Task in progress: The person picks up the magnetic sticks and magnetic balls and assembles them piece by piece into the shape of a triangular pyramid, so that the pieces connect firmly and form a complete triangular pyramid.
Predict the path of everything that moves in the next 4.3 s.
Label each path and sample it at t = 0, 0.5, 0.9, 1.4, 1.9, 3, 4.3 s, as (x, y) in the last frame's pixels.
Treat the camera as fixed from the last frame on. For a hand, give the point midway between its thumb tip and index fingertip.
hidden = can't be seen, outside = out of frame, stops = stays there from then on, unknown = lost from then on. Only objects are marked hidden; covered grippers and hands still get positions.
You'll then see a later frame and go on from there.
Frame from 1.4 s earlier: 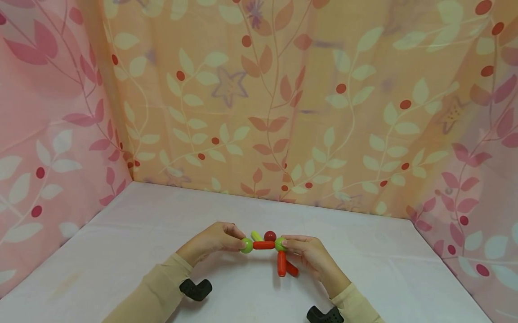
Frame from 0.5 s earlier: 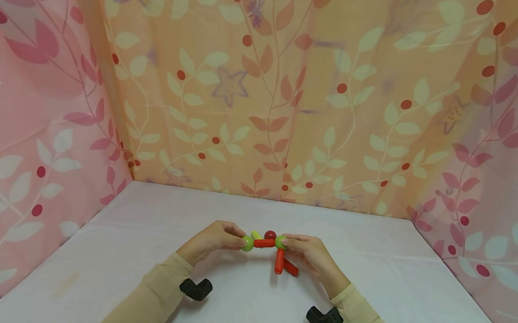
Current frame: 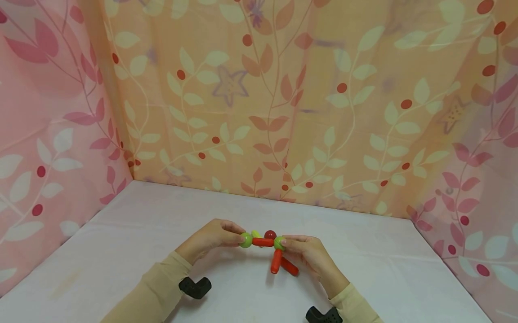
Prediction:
magnetic assembly of green balls and red sticks: (263, 242) (256, 247) (249, 251) (248, 255) (252, 259) (260, 270) (261, 271)
left hand: (244, 239) (238, 239) (233, 239) (234, 240) (239, 244) (249, 252) (249, 251)
right hand: (279, 240) (273, 250) (263, 260) (259, 266) stops

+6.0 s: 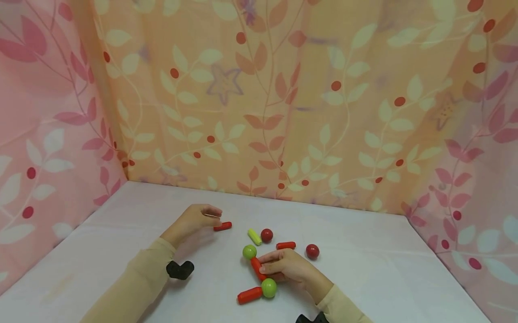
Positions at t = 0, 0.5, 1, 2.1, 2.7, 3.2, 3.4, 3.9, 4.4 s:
magnetic assembly of green balls and red sticks: (258, 269) (258, 269) (258, 268) (260, 264) (261, 263) (262, 262) (263, 261) (265, 261) (267, 267)
red magnetic stick: (223, 226) (223, 226) (223, 225) (228, 238) (237, 250) (241, 251) (243, 250) (245, 249) (249, 252)
left hand: (220, 220) (217, 222) (218, 226) (222, 242) (230, 255) (235, 255) (237, 253) (239, 253) (243, 255)
right hand: (257, 267) (258, 266) (257, 267) (259, 263) (260, 262) (260, 260) (261, 258) (262, 252) (265, 251)

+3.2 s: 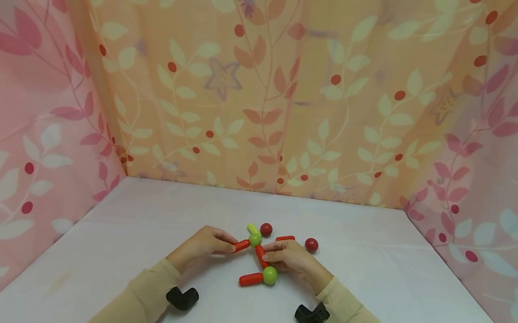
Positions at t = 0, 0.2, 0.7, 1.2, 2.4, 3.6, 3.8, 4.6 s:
magnetic assembly of green balls and red sticks: (261, 257) (262, 255) (264, 256) (266, 261) (268, 264) (271, 270) stops
red magnetic stick: (240, 246) (243, 245) (245, 244) (249, 247) (255, 248) (261, 252) stops
left hand: (235, 250) (237, 248) (239, 248) (243, 250) (248, 250) (255, 240) (257, 228) (269, 226)
right hand: (260, 255) (261, 253) (262, 247) (265, 246) (268, 243) (272, 253) stops

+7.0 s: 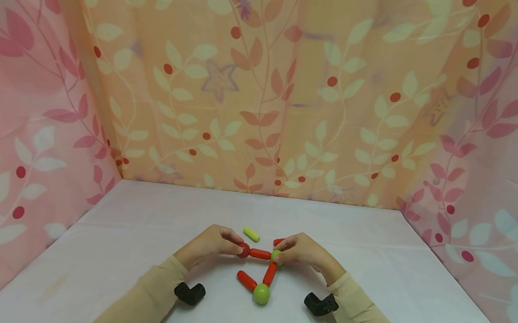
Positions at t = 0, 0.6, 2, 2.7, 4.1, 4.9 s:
red magnetic ball: (243, 250) (244, 248) (249, 249) (249, 250) (251, 244) (253, 239)
left hand: (242, 249) (244, 247) (239, 272) (240, 276) (248, 264) (248, 262)

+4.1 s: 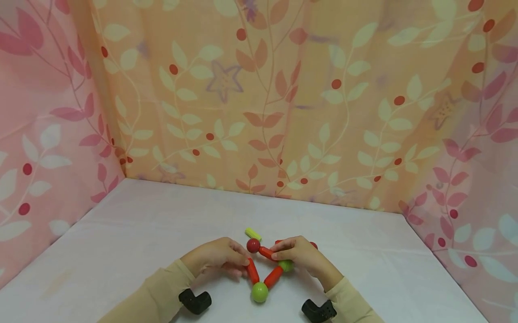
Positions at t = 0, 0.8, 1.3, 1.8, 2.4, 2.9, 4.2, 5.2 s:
magnetic assembly of green balls and red sticks: (274, 276) (271, 273) (264, 273) (261, 272) (259, 274) (255, 278) stops
red magnetic stick: (268, 253) (268, 250) (267, 250) (266, 251) (264, 254) (263, 259) (265, 263) (265, 263)
left hand: (250, 264) (250, 262) (247, 256) (247, 254) (246, 257) (245, 259) (245, 258) (248, 224)
right hand: (270, 256) (271, 253) (270, 253) (268, 255) (266, 257) (265, 263) (272, 255) (284, 232)

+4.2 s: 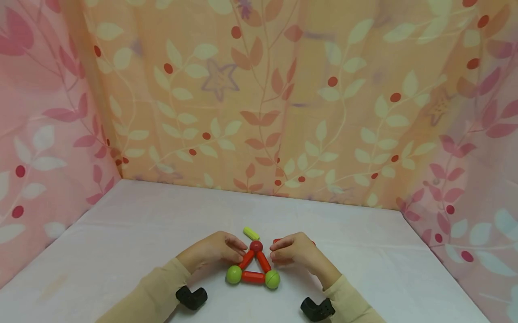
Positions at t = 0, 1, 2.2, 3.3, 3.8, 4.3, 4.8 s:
yellow-green magnetic stick: (251, 233) (251, 233) (247, 233) (240, 238) (237, 245) (237, 248) (242, 253)
red magnetic stick: (278, 240) (278, 240) (286, 234) (280, 241) (277, 249) (275, 258) (272, 260)
left hand: (243, 257) (246, 223) (245, 234) (236, 240) (235, 248) (237, 251) (241, 257)
right hand: (270, 254) (282, 231) (287, 236) (281, 244) (276, 253) (275, 261) (272, 263)

